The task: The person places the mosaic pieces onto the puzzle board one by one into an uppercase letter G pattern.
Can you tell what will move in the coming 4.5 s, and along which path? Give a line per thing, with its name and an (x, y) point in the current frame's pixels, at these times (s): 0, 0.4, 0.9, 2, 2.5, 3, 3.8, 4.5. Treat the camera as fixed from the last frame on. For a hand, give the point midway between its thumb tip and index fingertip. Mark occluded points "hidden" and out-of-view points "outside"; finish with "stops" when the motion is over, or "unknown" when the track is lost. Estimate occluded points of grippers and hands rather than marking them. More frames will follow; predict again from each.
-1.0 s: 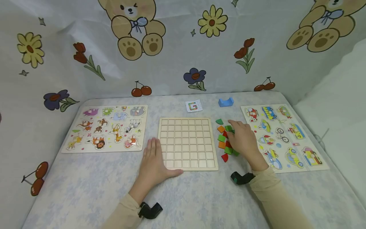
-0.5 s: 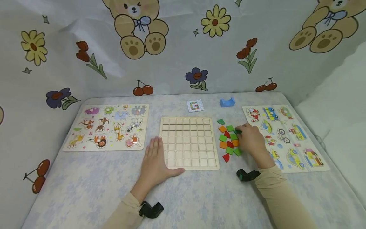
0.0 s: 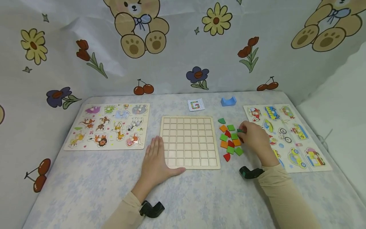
dark green quarter-circle tile: (240, 130) (221, 125) (198, 124) (193, 125) stops
orange square tile: (223, 128) (223, 128) (223, 128) (223, 128) (223, 128) (223, 128) (211, 124) (188, 124)
right hand: (241, 133) (223, 126) (201, 124) (196, 128) (215, 129) (226, 129) (214, 123) (190, 123)

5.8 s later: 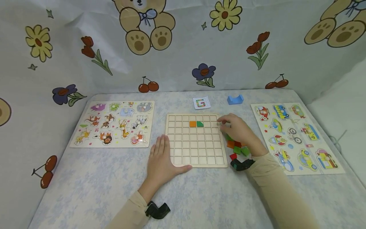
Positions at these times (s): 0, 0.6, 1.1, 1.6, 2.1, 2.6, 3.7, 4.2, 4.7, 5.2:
light green square tile: hidden (237, 127) (238, 127) (218, 120) (190, 122) (186, 123) stops
right hand: (222, 124) (239, 127) (240, 128) (221, 120) (192, 121) (187, 123) (221, 119) (231, 122) stops

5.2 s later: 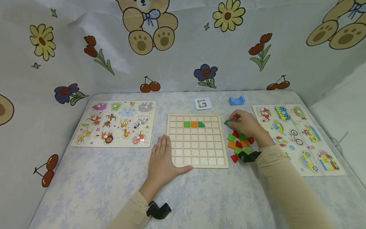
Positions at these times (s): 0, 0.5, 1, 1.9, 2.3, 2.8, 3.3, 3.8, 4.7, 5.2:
dark green quarter-circle tile: (228, 122) (205, 119) (182, 122) stops
light green square tile: (232, 137) (232, 137) (232, 137) (232, 137) (232, 137) (232, 137) (231, 137) (231, 136) (181, 128) (179, 130)
right hand: (233, 122) (209, 118) (184, 122) (182, 126) (192, 123) (226, 131) (233, 137) (231, 137) (182, 129) (180, 130)

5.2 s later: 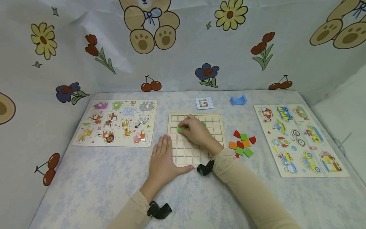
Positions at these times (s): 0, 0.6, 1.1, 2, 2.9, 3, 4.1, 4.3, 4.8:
orange square tile: (233, 146) (233, 146) (233, 146) (234, 144) (195, 134) (190, 134) (179, 137) stops
right hand: (181, 130) (190, 131) (221, 132) (235, 146) (196, 134) (191, 135) (181, 138) (182, 139) (198, 136)

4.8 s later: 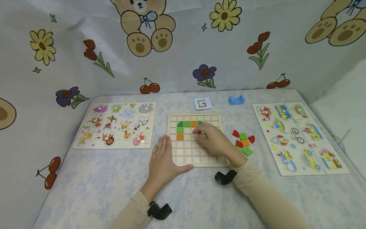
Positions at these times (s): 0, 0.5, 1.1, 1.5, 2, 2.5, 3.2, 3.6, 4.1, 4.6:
light green square tile: (242, 136) (243, 136) (243, 136) (238, 133) (205, 135) (182, 141) (179, 143) stops
right hand: (197, 136) (237, 132) (245, 137) (242, 135) (207, 135) (184, 142) (182, 145) (184, 148) (215, 138) (238, 134)

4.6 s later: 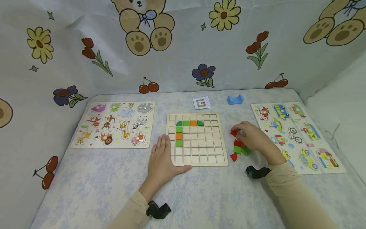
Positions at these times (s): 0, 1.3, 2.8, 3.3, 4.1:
red quarter-circle tile: (234, 134) (230, 132) (178, 148) stops
right hand: (236, 134) (231, 133) (177, 151) (178, 150) (180, 153)

